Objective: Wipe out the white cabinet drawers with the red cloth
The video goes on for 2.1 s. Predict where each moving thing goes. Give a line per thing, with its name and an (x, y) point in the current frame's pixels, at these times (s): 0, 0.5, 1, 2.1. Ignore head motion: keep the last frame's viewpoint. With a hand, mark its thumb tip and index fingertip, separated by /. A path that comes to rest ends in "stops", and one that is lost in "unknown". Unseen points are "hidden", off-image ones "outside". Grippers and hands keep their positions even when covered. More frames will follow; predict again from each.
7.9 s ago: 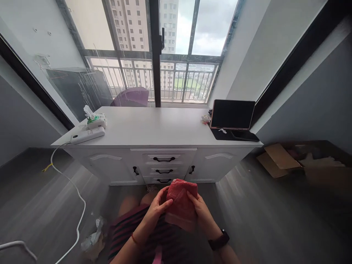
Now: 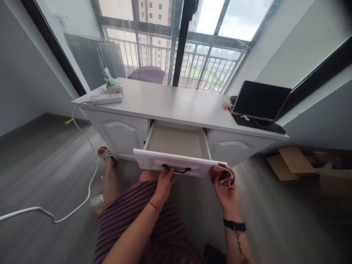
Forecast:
red cloth: (222, 175) (195, 182) (193, 184) (198, 213)
white drawer with black handle: (177, 164) (178, 147) (180, 133) (180, 137)
left hand: (174, 168)/(173, 171) (176, 148)/(172, 153) (178, 134)/(173, 138) (194, 203)/(196, 196)
right hand: (227, 175)/(227, 169) (203, 183)/(200, 178) (199, 184)/(196, 180) (202, 214)/(202, 213)

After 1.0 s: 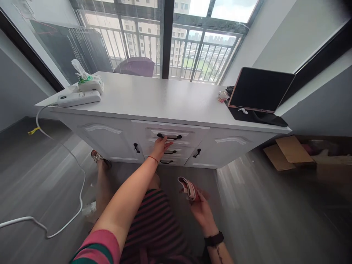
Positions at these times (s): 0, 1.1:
red cloth: (189, 189) (194, 229)
left hand: (169, 135)/(163, 140) (188, 220)/(190, 208)
right hand: (195, 189)/(191, 184) (198, 230)/(198, 227)

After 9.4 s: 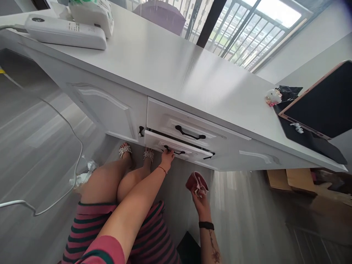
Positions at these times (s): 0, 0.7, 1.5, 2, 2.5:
red cloth: (197, 183) (195, 196) outside outside outside
right hand: (201, 186)/(203, 185) (200, 200)/(196, 197) outside unknown

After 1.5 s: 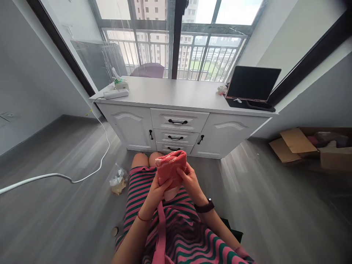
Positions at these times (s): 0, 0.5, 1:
red cloth: (171, 170) (168, 173) (163, 183)
left hand: (172, 178)/(167, 167) (161, 178)/(173, 175) (151, 176)/(165, 173)
right hand: (178, 166)/(175, 162) (168, 190)/(161, 181) (170, 175)/(166, 175)

